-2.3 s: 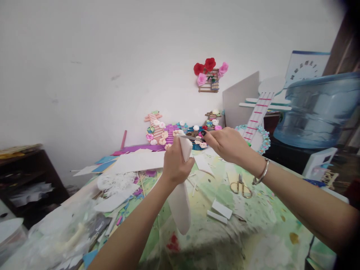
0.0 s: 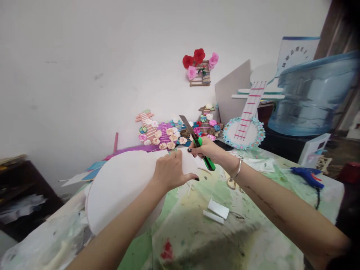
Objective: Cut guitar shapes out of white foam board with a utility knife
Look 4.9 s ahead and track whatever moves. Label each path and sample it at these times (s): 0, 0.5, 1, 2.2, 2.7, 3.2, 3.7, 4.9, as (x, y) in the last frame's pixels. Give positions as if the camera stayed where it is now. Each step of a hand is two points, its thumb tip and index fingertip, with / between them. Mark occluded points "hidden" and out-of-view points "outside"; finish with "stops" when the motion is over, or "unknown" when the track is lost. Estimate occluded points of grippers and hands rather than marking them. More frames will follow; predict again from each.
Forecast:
white guitar-shaped foam board cutout: (130, 184) (148, 205) (162, 182) (160, 171) (164, 166) (177, 199) (175, 189) (179, 213)
green and black utility knife: (199, 144) (197, 154) (193, 166) (199, 168) (194, 168) (201, 156) (201, 161) (191, 179)
left hand: (197, 174)/(179, 158) (187, 166)/(168, 157) (156, 138)/(149, 140) (147, 171)/(144, 167) (152, 173)/(152, 171) unknown
right hand: (189, 152)/(191, 151) (190, 157)/(190, 159) (184, 170)/(183, 170) (195, 167)/(195, 158) (186, 167)/(188, 163) (194, 163)/(190, 160) (193, 158)/(190, 154) (189, 171)/(194, 182)

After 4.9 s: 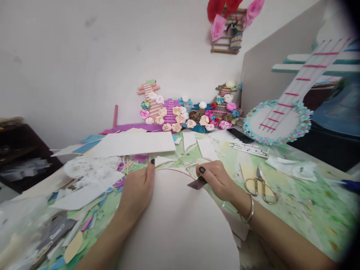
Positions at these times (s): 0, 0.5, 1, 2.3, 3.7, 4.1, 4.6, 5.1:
green and black utility knife: (202, 181) (200, 183) (200, 183) (200, 188) (195, 190) (193, 188) stops
left hand: (153, 163)/(145, 183) (155, 165)/(146, 186) (154, 166)/(145, 185) (155, 168)/(148, 185) (164, 169)/(156, 188) (161, 168)/(153, 187) (168, 173)/(160, 192) (156, 173)/(148, 197)
right hand: (200, 168)/(206, 184) (199, 171)/(208, 184) (201, 172)/(208, 183) (199, 174)/(208, 186) (195, 178)/(205, 190) stops

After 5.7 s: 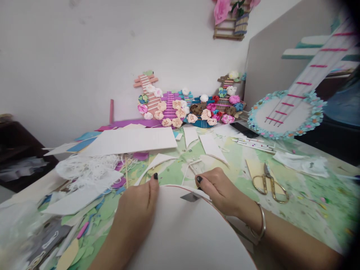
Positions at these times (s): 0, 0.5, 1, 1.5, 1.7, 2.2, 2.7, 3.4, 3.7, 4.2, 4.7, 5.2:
white guitar-shaped foam board cutout: (186, 238) (186, 239) (184, 239) (185, 239) (183, 238) (184, 238) (185, 245) (187, 248) (187, 247) stops
left hand: (156, 178)/(150, 206) (157, 178)/(151, 205) (154, 176)/(147, 204) (155, 178)/(149, 205) (152, 176)/(146, 203) (152, 178)/(147, 205) (171, 183)/(161, 201) (171, 183)/(162, 202) (169, 182)/(160, 202) (168, 183)/(160, 202) (167, 182)/(157, 203) (167, 186)/(160, 204)

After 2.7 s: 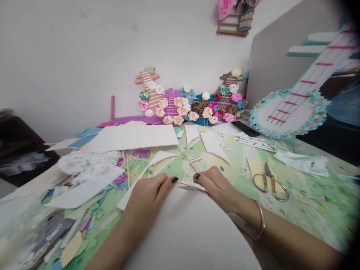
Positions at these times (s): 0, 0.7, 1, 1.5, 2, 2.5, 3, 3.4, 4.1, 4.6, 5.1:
white guitar-shaped foam board cutout: (187, 238) (189, 242) (189, 241) (188, 240) (190, 241) (189, 239) (190, 236) (190, 237) (193, 237) (191, 237) (197, 240)
green and black utility knife: (197, 185) (196, 188) (196, 190) (196, 188) (197, 191) (198, 190) (198, 192) (199, 193) (197, 195) (197, 193) (195, 199)
left hand: (173, 179)/(163, 197) (173, 179)/(164, 197) (171, 178)/(162, 198) (170, 178)/(162, 197) (169, 178)/(159, 198) (169, 182)/(162, 200) (167, 183)/(160, 202) (167, 183)/(161, 202) (171, 186)/(165, 205) (169, 184)/(162, 205) (176, 188)/(169, 208)
right hand: (198, 177)/(211, 189) (196, 179)/(209, 191) (197, 179)/(210, 192) (197, 178)/(210, 190) (197, 179)/(211, 191) (198, 179)/(210, 191) (199, 180)/(212, 192) (199, 179)/(212, 191) (197, 183)/(209, 196) (197, 181)/(211, 193) (194, 186)/(206, 197)

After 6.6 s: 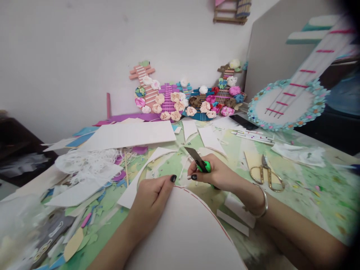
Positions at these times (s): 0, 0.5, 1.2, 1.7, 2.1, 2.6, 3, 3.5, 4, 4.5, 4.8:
white guitar-shaped foam board cutout: (183, 238) (187, 238) (189, 236) (186, 231) (165, 176) (167, 146) (151, 154) (174, 191) (175, 162) stops
green and black utility knife: (203, 165) (199, 171) (210, 161) (212, 163) (225, 143) (221, 147) (207, 160) (220, 152) (221, 143) (221, 143) (218, 137)
left hand: (172, 178)/(162, 197) (173, 180)/(167, 194) (169, 199)/(169, 189) (167, 191)/(167, 188) (130, 154)/(140, 150) (145, 160)/(150, 153) (120, 151)/(121, 149) (144, 158)/(146, 155) (141, 163)/(143, 156) (149, 163)/(149, 160) (142, 161)/(151, 162)
right hand: (191, 178)/(188, 178) (188, 179)/(186, 180) (193, 174)/(200, 174) (195, 175)/(195, 175) (208, 145)/(210, 144) (208, 141)/(212, 142) (195, 170)/(201, 170) (203, 157)/(201, 157) (207, 145)/(207, 147) (207, 144)/(207, 148) (205, 141)/(205, 143)

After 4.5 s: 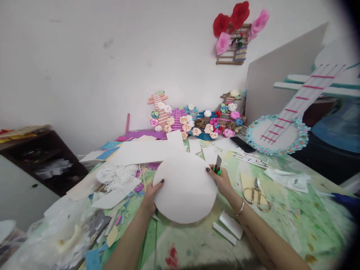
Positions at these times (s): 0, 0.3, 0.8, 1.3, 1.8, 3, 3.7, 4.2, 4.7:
white guitar-shaped foam board cutout: (184, 184) (184, 182) (183, 167) (178, 205) (177, 217) outside outside outside outside
green and black utility knife: (218, 168) (215, 163) (218, 166) (213, 177) (205, 192) (208, 252) (206, 247) (199, 243) (200, 238)
left hand: (165, 181)/(164, 177) (160, 179)/(165, 179) (157, 186)/(155, 178) (144, 168)/(145, 169) (162, 161)/(158, 171) (170, 192)/(159, 210) (169, 194)/(157, 214) (172, 195)/(159, 216) (171, 198)/(159, 218)

